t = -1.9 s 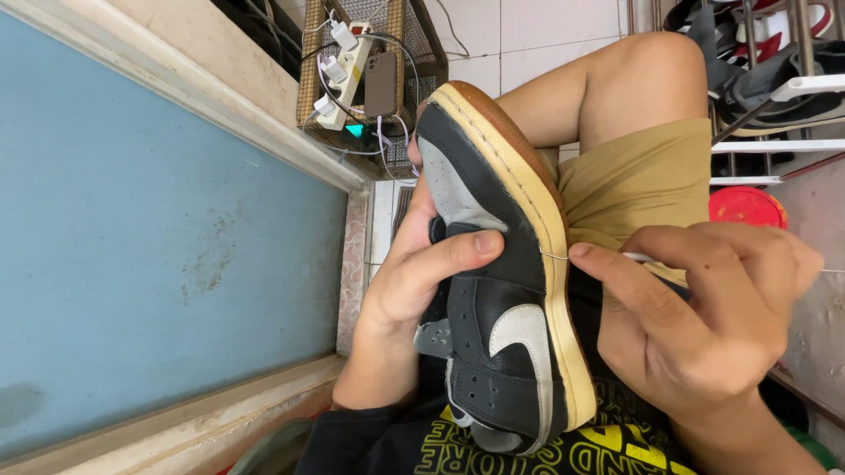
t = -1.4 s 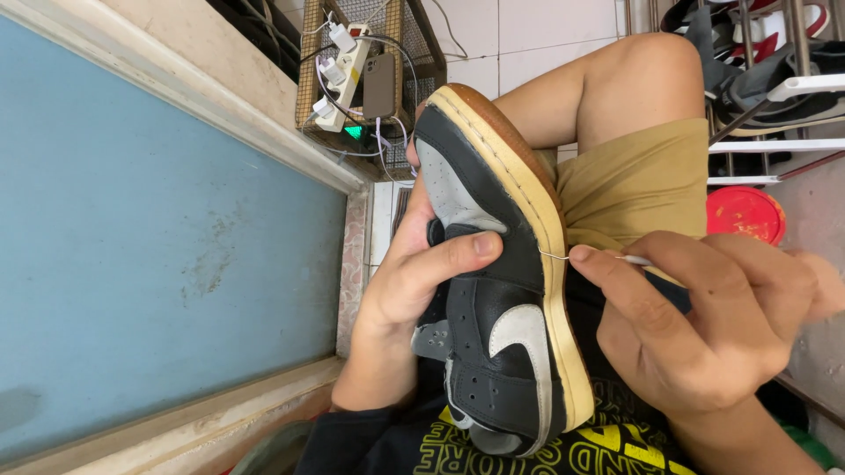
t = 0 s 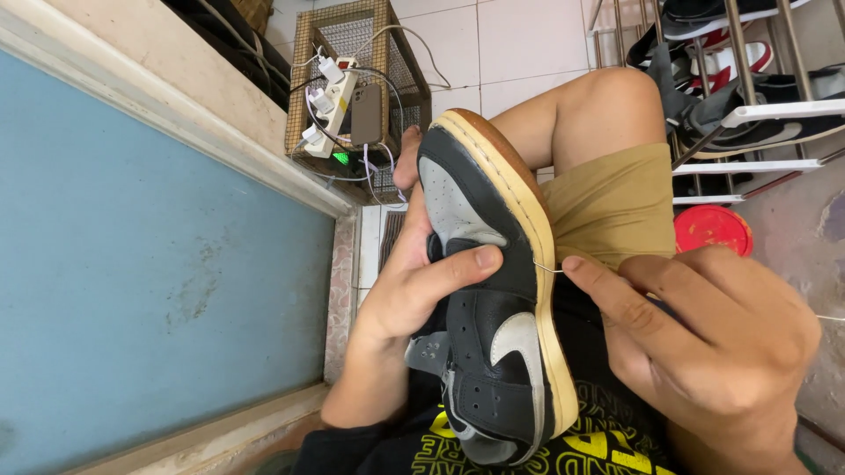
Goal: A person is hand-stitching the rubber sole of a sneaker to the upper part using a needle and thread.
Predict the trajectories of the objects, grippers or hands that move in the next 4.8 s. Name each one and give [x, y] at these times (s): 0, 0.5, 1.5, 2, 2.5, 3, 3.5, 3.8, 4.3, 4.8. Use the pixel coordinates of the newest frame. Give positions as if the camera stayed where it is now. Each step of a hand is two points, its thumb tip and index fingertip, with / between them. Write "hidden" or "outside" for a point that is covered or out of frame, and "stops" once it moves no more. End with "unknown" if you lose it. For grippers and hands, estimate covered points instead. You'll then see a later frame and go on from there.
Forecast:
black and grey sneaker: [495, 286] [498, 290] [496, 292] [499, 294] [500, 294] [500, 295] [501, 294] [503, 296] stops
thin wire needle with small tube: [627, 282] [632, 281] [622, 291] [568, 284] [574, 268] [568, 273] [638, 291] [566, 269] [576, 267] [574, 270]
left hand: [488, 255]/[473, 159] [492, 258]/[473, 160] [485, 257]/[471, 169] [490, 263]/[476, 169] [492, 264]/[476, 168] [494, 265]/[478, 166] [495, 265]/[476, 166] [498, 268]/[477, 169] [502, 269]/[483, 170] [501, 269]/[489, 171]
right hand: [623, 262]/[570, 263] [623, 278]/[575, 267] [614, 293]/[573, 277] [605, 284]/[585, 274] [645, 274]/[595, 270] [649, 288]/[586, 270] [636, 290]/[582, 270] [647, 280]/[580, 261] [645, 267]/[588, 249] [653, 270]/[587, 250]

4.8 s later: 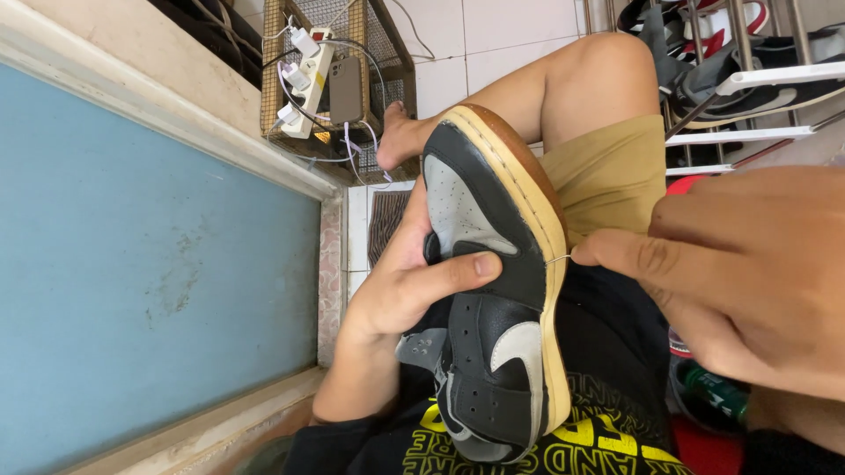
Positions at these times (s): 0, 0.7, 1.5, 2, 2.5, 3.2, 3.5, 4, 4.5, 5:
black and grey sneaker: [496, 288] [497, 290] [502, 295] [505, 296] [500, 296] [491, 287] [487, 286] [475, 280] stops
thin wire needle with small tube: [566, 257] [660, 294] [580, 277] [585, 280] [588, 280] [582, 264] [559, 259] [521, 289] [591, 290] [589, 285]
left hand: [488, 258]/[473, 150] [489, 263]/[473, 149] [495, 269]/[469, 142] [499, 270]/[473, 151] [493, 271]/[474, 151] [475, 262]/[467, 154] [469, 258]/[471, 162] [482, 282]/[472, 179] [485, 277]/[473, 189] [485, 273]/[475, 175]
right hand: [652, 256]/[580, 236] [627, 301]/[584, 269] [642, 310]/[597, 277] [665, 313]/[607, 274] [651, 302]/[617, 275] [649, 277]/[611, 257] [596, 256]/[584, 248] [555, 287]/[542, 277] [587, 293]/[548, 288] [576, 295]/[549, 283]

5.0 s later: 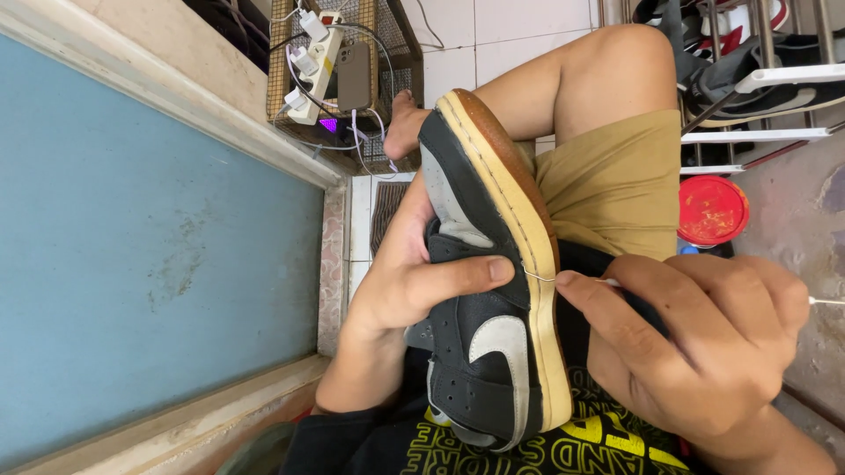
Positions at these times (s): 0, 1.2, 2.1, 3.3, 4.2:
thin wire needle with small tube: [610, 281] [606, 292] [630, 269] [620, 275] [619, 300]
right hand: [595, 291]/[567, 277] [590, 301]/[565, 277] [627, 292]/[583, 266] [597, 289]/[576, 275] [602, 307]/[575, 285]

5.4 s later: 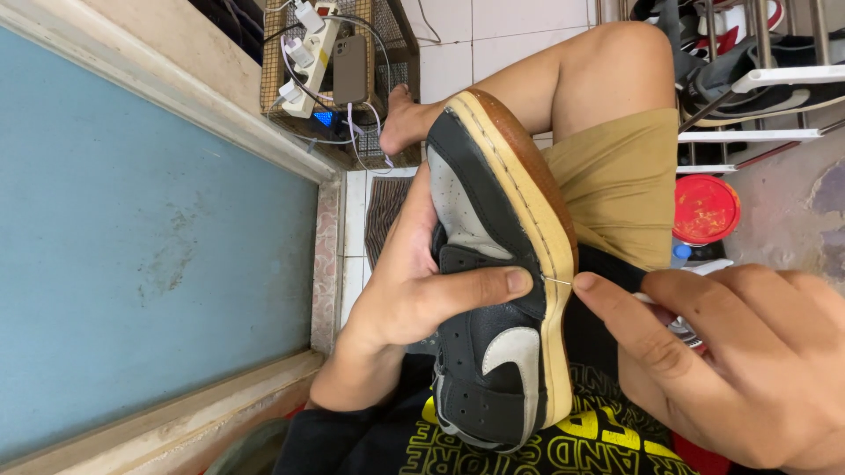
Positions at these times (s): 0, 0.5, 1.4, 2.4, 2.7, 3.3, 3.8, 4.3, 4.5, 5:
thin wire needle with small tube: [644, 298] [646, 305] [658, 311] [657, 306] [660, 298] [642, 284] [642, 300] [655, 303] [649, 291] [640, 294]
left hand: [522, 275]/[490, 139] [525, 278]/[495, 145] [528, 282]/[499, 154] [529, 279]/[501, 145] [519, 277]/[497, 143] [519, 277]/[493, 146] [518, 276]/[495, 147] [509, 266]/[489, 137] [513, 270]/[493, 136] [517, 271]/[498, 136]
right hand: [630, 327]/[586, 280] [640, 331]/[587, 286] [654, 317]/[592, 286] [653, 320]/[598, 292] [645, 304]/[600, 287] [599, 292]/[586, 283] [619, 310]/[584, 289] [642, 311]/[601, 295] [639, 301]/[594, 283] [618, 302]/[578, 283]

